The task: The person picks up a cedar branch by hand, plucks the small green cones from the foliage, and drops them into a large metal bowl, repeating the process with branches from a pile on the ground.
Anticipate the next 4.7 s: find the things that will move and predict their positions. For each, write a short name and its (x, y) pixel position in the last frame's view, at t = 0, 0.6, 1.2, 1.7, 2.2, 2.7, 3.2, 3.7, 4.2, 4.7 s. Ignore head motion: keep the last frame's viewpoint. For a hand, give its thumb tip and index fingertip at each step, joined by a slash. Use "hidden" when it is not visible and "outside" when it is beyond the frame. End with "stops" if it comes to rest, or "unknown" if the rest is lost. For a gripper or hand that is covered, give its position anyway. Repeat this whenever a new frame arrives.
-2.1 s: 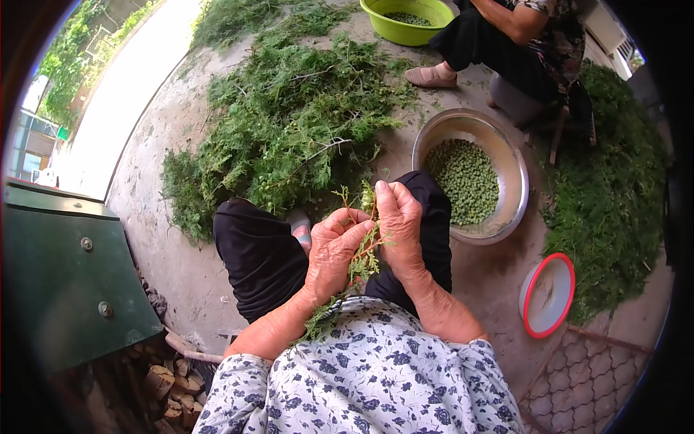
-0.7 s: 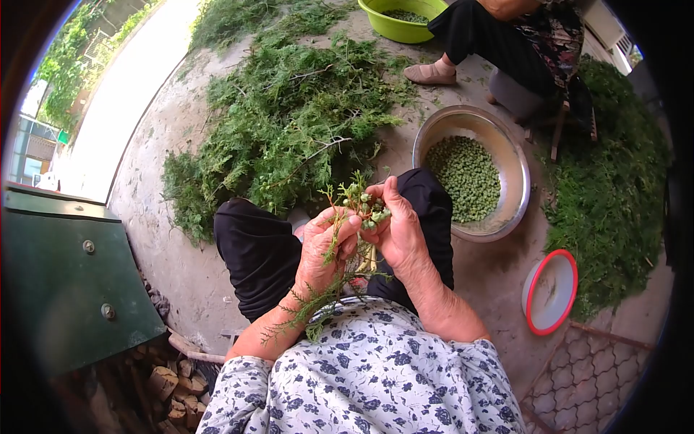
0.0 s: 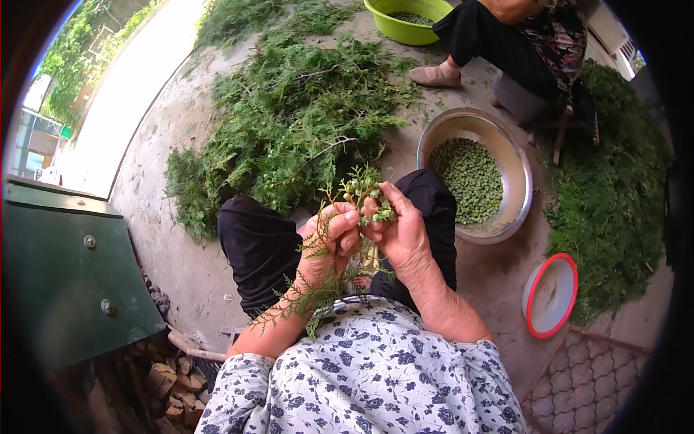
cedar sprig with green cones: (336, 241) (336, 240) (323, 236) (328, 238) (323, 234) (313, 227) (318, 218) (330, 216) (320, 220) (304, 227)
left hand: (351, 212)/(355, 215) (353, 214)/(354, 215) (335, 208)/(337, 209) (345, 211)/(348, 212) (339, 207)/(340, 208) (325, 202)/(327, 201) (325, 202)/(327, 196) (336, 210)/(341, 206) (340, 217)/(339, 207) (337, 223)/(342, 200)
right hand: (390, 182)/(382, 193) (378, 188)/(368, 203) (373, 210)/(374, 199) (387, 192)/(378, 202) (357, 214)/(353, 207) (432, 177)/(427, 173) (524, 172)/(523, 168) (374, 185)/(366, 184) (404, 171)/(405, 169) (380, 189)/(379, 177)

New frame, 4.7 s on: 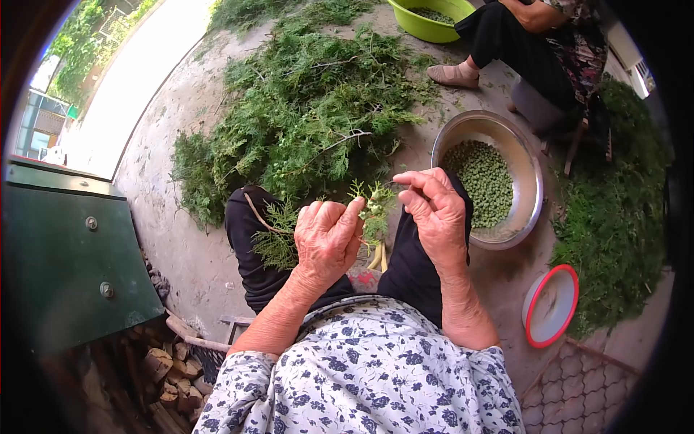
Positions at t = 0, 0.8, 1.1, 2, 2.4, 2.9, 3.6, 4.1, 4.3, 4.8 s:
cedar sprig with green cones: (320, 226) (318, 231) (319, 231) (309, 227) (316, 229) (324, 232) (317, 230) (326, 228) (321, 227) (333, 216)
left hand: (355, 223)/(362, 200) (353, 226)/(363, 203) (355, 227)/(367, 207) (342, 214)/(351, 195) (348, 227)/(360, 201) (361, 232)/(375, 213) (352, 228)/(364, 211) (362, 234)/(377, 213) (351, 224)/(358, 206) (321, 191)/(325, 181)
right hand: (404, 191)/(404, 179) (382, 216)/(381, 204) (385, 206)/(383, 202) (378, 229)/(375, 227) (382, 209)/(376, 209) (392, 220)/(395, 218) (390, 209)/(383, 207) (417, 193)/(411, 197) (493, 172)/(486, 167) (547, 183)/(539, 180)

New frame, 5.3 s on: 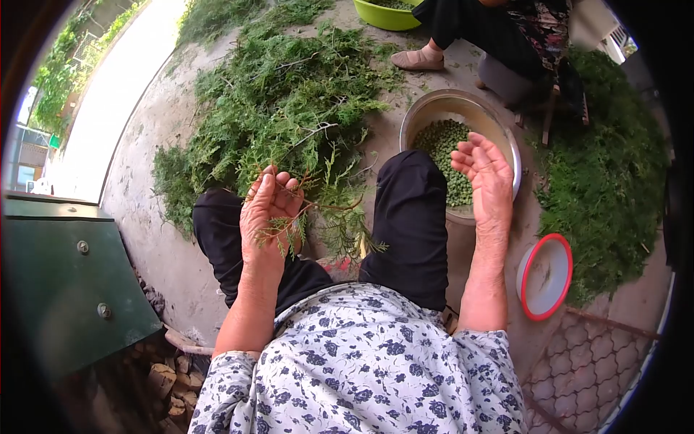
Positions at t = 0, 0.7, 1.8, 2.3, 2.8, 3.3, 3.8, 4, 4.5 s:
cedar sprig with green cones: (312, 212) (297, 143) hidden hidden hidden hidden hidden hidden hidden
cedar sprig with green cones: (345, 226) (345, 226) (345, 226) (347, 203) (355, 171) (278, 121) (244, 105) (236, 105) (248, 92)
left hand: (267, 177)/(272, 170) (227, 157)/(237, 155) (197, 110)/(204, 109) (203, 101)/(206, 103) (203, 103)/(209, 104) (227, 107)/(231, 104) (252, 85)/(256, 80) (249, 82)/(254, 80) (258, 78)/(264, 80)
right hand: (476, 150)/(469, 136) (333, 164)/(336, 155) (320, 119)/(321, 123) (345, 181)/(352, 180) (364, 176)/(367, 180) (298, 99)/(304, 103) (268, 97)/(270, 102) (262, 97)/(262, 108) (254, 72)/(262, 71)

